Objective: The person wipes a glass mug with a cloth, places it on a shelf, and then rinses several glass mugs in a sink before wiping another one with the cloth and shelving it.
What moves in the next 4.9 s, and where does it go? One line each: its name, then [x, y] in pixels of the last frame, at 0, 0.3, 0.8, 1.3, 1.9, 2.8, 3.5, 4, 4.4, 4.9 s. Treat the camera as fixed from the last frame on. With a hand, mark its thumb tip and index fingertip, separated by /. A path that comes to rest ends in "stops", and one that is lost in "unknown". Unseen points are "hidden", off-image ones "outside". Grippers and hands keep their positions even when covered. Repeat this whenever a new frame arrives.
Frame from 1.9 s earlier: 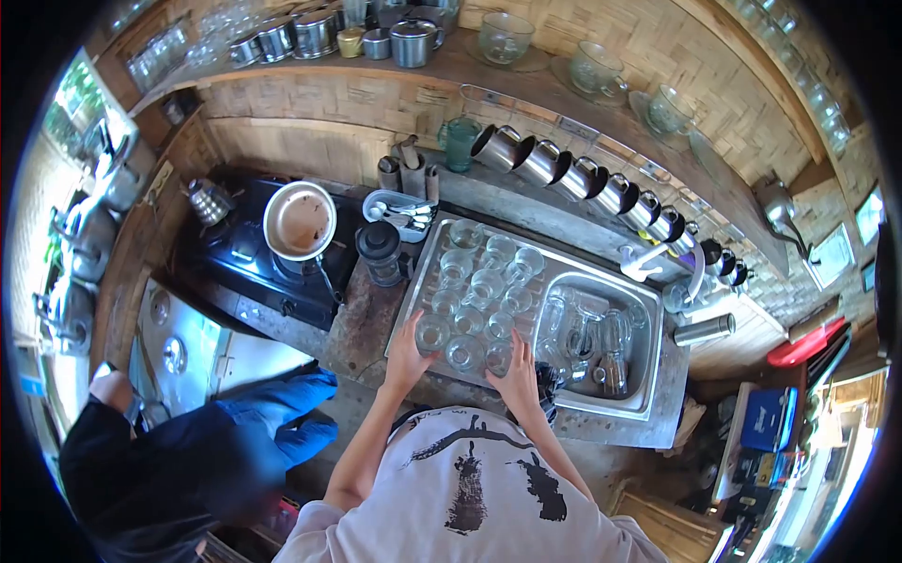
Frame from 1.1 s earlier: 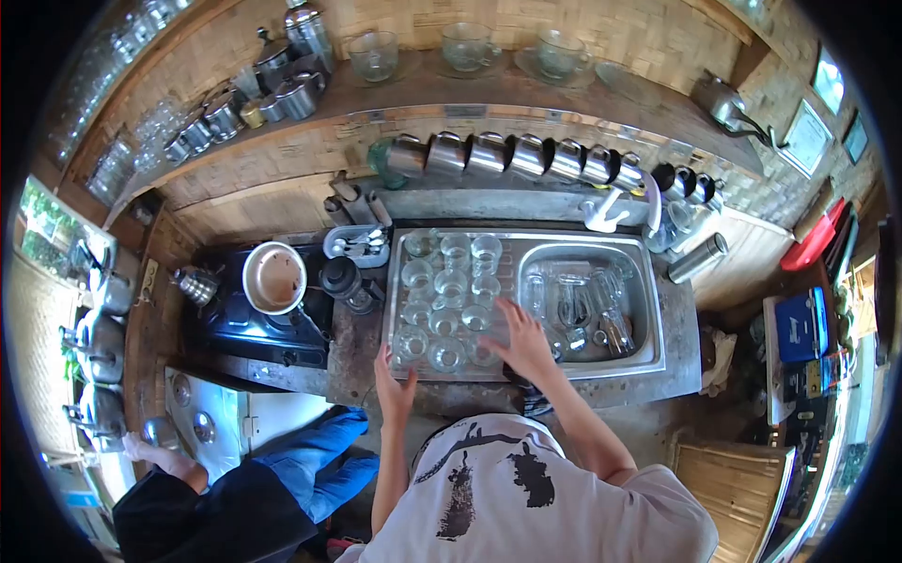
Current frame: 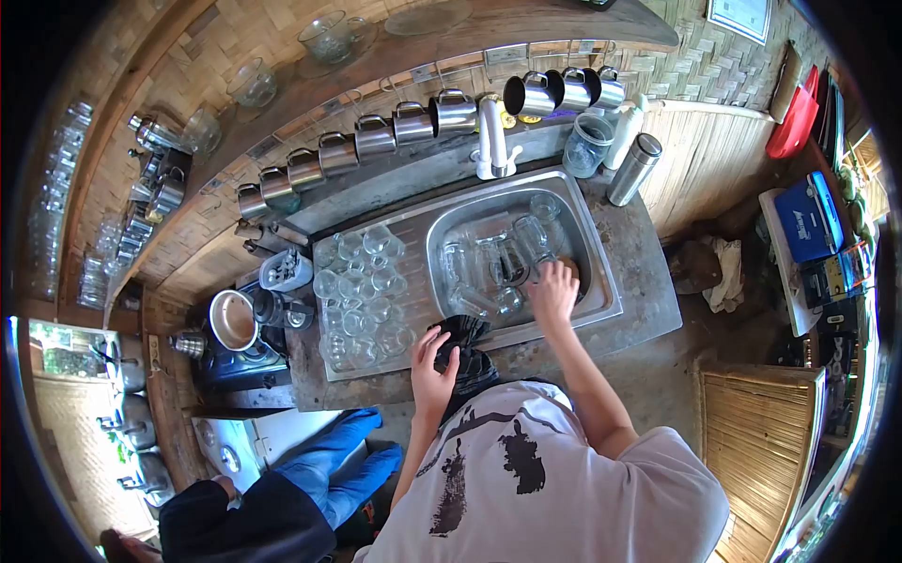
clear glass mug: [543, 266] [543, 266] [551, 266] [553, 265] [553, 262] [553, 259] [563, 265] [562, 257] [552, 209] [479, 327]
left hand: [456, 350]/[447, 335] [503, 322]/[496, 304] [531, 261]/[550, 232] [552, 224]/[537, 189] [550, 222]/[534, 188] [550, 230]/[530, 195] [556, 242]/[557, 204] [533, 231]/[512, 207] [477, 313]/[455, 294] [453, 333]/[447, 313]
right hand: [531, 285]/[546, 269] [550, 289]/[558, 276] [561, 286]/[563, 280] [561, 283]/[564, 276] [561, 279]/[566, 272] [561, 280]/[568, 273] [571, 286]/[578, 280] [574, 275]/[579, 273] [568, 241]/[577, 211] [518, 324]/[515, 325]

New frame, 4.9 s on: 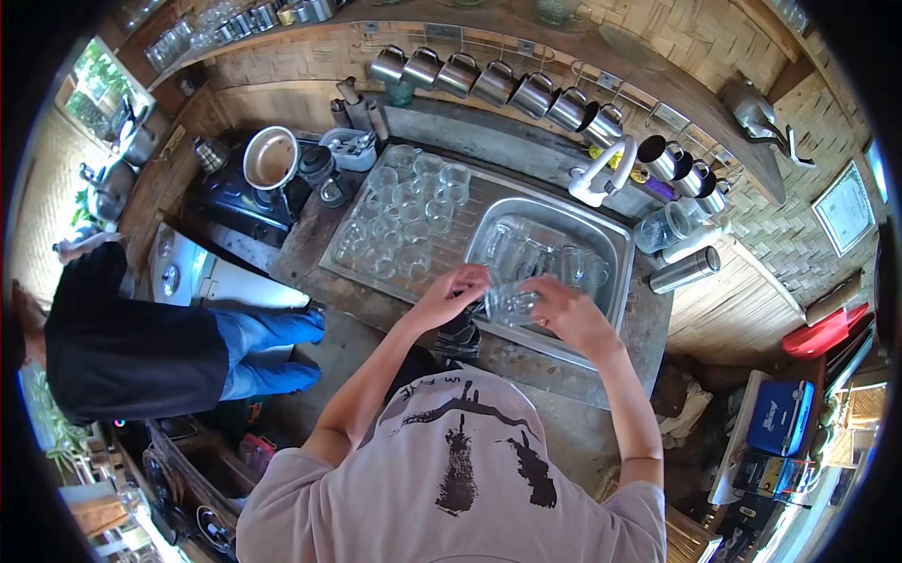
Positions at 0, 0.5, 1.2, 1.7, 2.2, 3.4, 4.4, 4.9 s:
clear glass mug: [509, 300] [456, 262] [457, 258] [449, 264] hidden [453, 233] [452, 254] [450, 263]
dark checked cloth: [458, 332] [458, 332] [513, 293] [474, 235] [489, 211] [499, 257] [476, 266] [478, 258]
left hand: [484, 289]/[486, 272] [455, 272]/[462, 266] [453, 260]/[460, 254] [434, 250]/[459, 243] [446, 241]/[459, 231] [445, 235]/[457, 228] [458, 263]/[468, 247] [450, 240]/[487, 240]
right hand: [545, 317]/[544, 316] [503, 289]/[529, 255] [536, 293]/[540, 280] [454, 268]/[473, 236] [468, 245]/[489, 211] [520, 264]/[520, 256] [456, 304]/[486, 270] [465, 293]/[486, 267]

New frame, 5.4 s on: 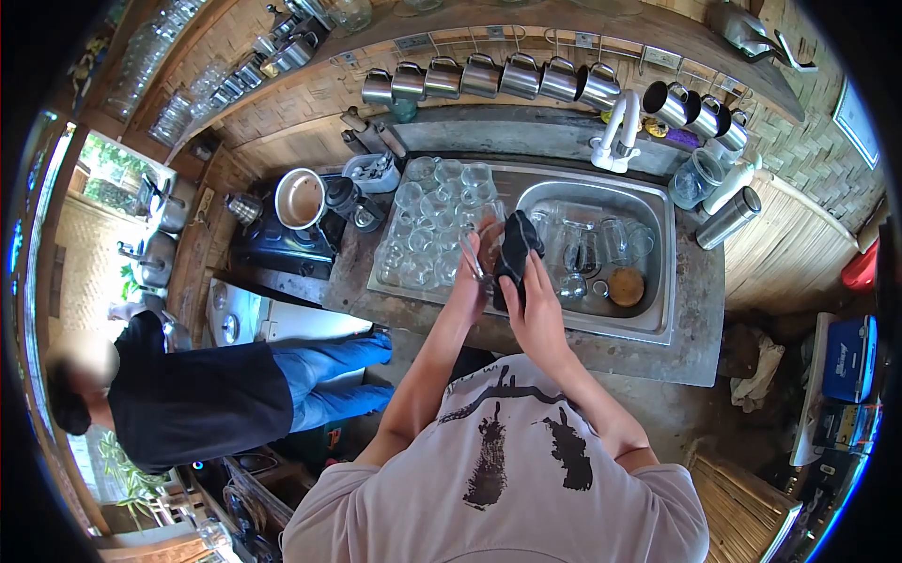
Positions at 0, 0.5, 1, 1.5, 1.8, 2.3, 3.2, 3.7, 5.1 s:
clear glass mug: [489, 251] [482, 258] [514, 252] [547, 240] [533, 244] [521, 255] [509, 285] [514, 256] [505, 302]
dark checked cloth: [517, 253] [508, 247] [522, 311] [549, 287] [561, 269] [542, 250] [534, 265] [532, 247] [536, 270]
left hand: [470, 232]/[494, 218] [463, 235]/[489, 219] [505, 242]/[516, 226] [519, 252]/[518, 244] [522, 258]/[516, 252] [512, 275]/[493, 278] [480, 271]/[473, 283] [505, 288]/[481, 298] [488, 306]/[473, 299]
right hand: [507, 279]/[526, 249] [502, 268]/[520, 238] [544, 264]/[521, 266] [550, 265]/[561, 254] [528, 278]/[554, 256] [543, 256]/[544, 236] [547, 267]/[538, 252] [528, 270]/[542, 236] [530, 296]/[537, 254]

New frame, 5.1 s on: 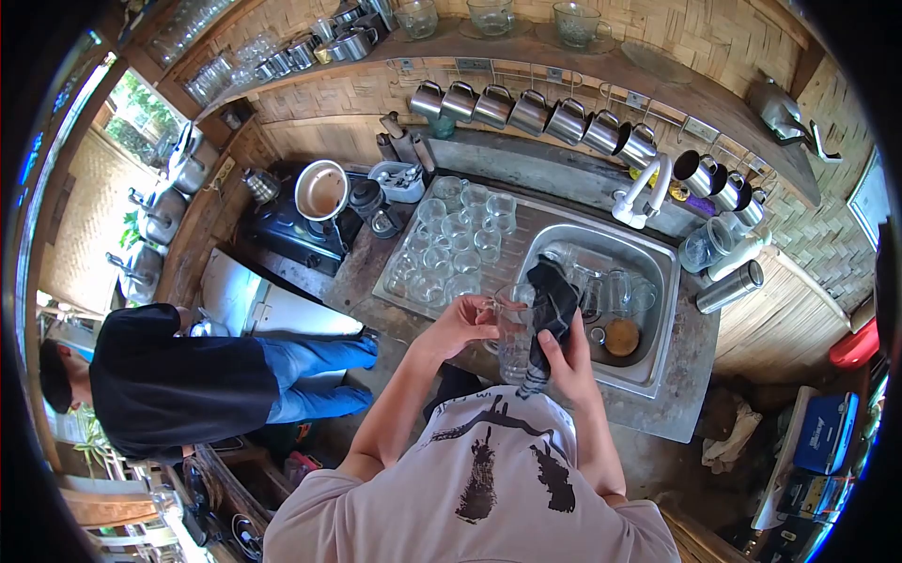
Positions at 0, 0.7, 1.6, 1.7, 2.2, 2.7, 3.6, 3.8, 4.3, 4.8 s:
clear glass mug: [516, 335] [521, 356] [522, 360] [525, 364] [512, 350] [547, 317] [532, 279] [522, 278] [514, 291] [514, 300]
dark checked cloth: [551, 310] [555, 332] [545, 330] [549, 324] [533, 319] [577, 305] [580, 300] [572, 302] [564, 314] [555, 329]
left hand: [499, 335]/[486, 327] [523, 341]/[522, 334] [524, 344]/[518, 338] [520, 341]/[522, 338] [517, 337]/[508, 324] [518, 295]/[540, 313] [532, 289]/[519, 251] [526, 294]/[513, 264] [525, 329]/[509, 258] [524, 330]/[523, 268]
right hand: [542, 333]/[555, 296] [545, 328]/[549, 321] [531, 322]/[536, 316] [543, 320]/[539, 314] [522, 321]/[528, 310] [578, 287]/[576, 288] [583, 290]/[580, 287] [566, 307]/[570, 294] [560, 321]/[560, 304] [570, 303]/[556, 302]

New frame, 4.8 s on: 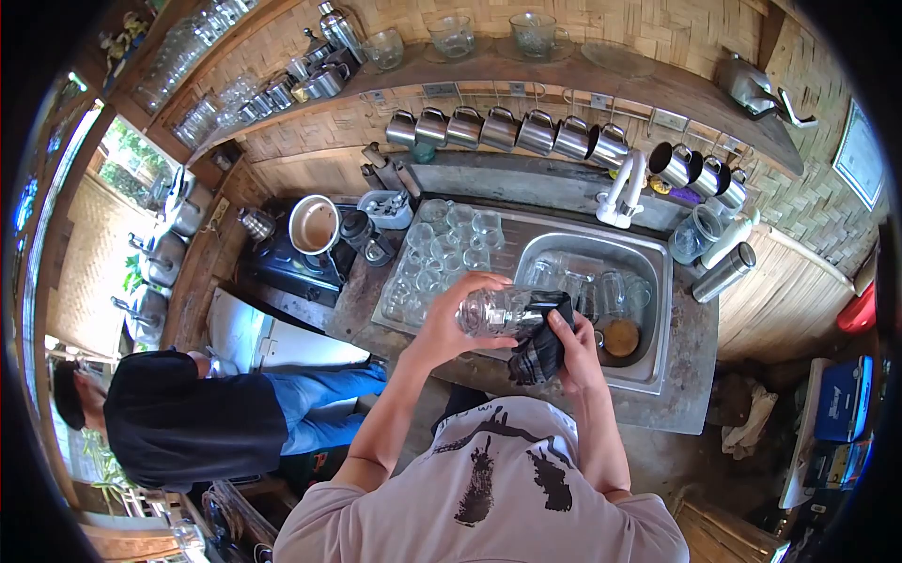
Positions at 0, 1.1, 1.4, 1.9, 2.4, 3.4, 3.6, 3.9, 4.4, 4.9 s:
clear glass mug: [496, 314] [486, 304] [487, 307] [476, 311] [501, 334] [462, 328] [439, 308] [433, 312] [434, 332] [483, 342]
dark checked cloth: [541, 338] [539, 324] [534, 325] [528, 327] [540, 360] [528, 327] [515, 324] [494, 340] [491, 355] [491, 356]
left hand: [510, 342]/[500, 283] [499, 312]/[471, 280] [497, 317]/[466, 281] [489, 306]/[470, 290] [514, 359]/[501, 316] [449, 321]/[440, 311] [411, 308]/[418, 302] [406, 312]/[409, 303] [397, 322]/[431, 317] [464, 314]/[491, 298]
right hand: [553, 311]/[541, 312] [530, 329]/[534, 316] [526, 328]/[528, 316] [518, 334]/[525, 319] [550, 328]/[534, 331] [508, 329]/[515, 324] [492, 326]/[504, 318] [475, 333]/[486, 335] [485, 337]/[505, 327] [514, 338]/[489, 350]

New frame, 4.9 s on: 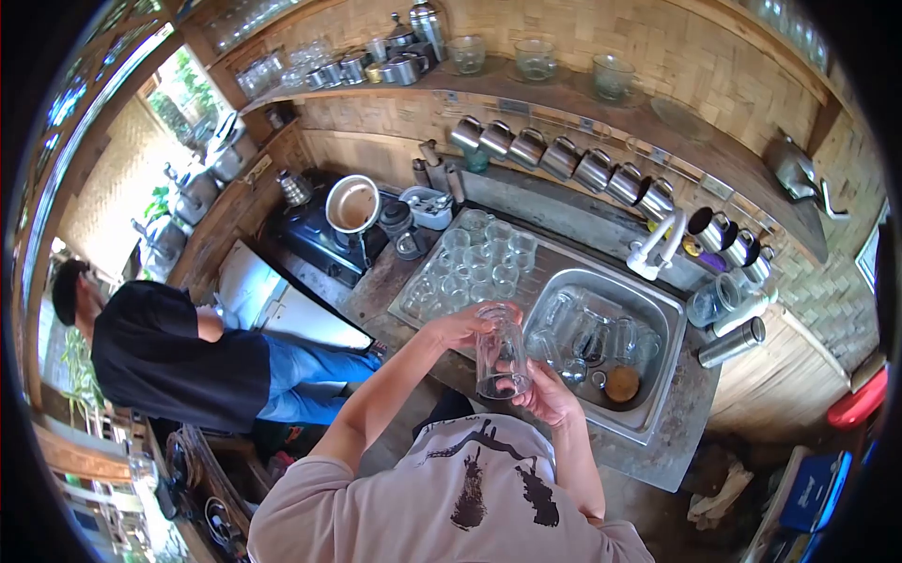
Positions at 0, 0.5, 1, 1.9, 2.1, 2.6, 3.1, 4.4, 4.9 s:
clear glass mug: [500, 355] [542, 335] [501, 332] [374, 38] outside outside outside outside outside
left hand: [490, 324]/[516, 316] [544, 324]/[557, 311] [502, 354]/[502, 316] [334, 159]/[336, 156] [311, 67]/[314, 63] outside outside outside outside
right hand: [531, 357]/[504, 364] [554, 359]/[557, 363] [503, 361]/[510, 356] [385, 66]/[390, 71] outside outside outside outside outside

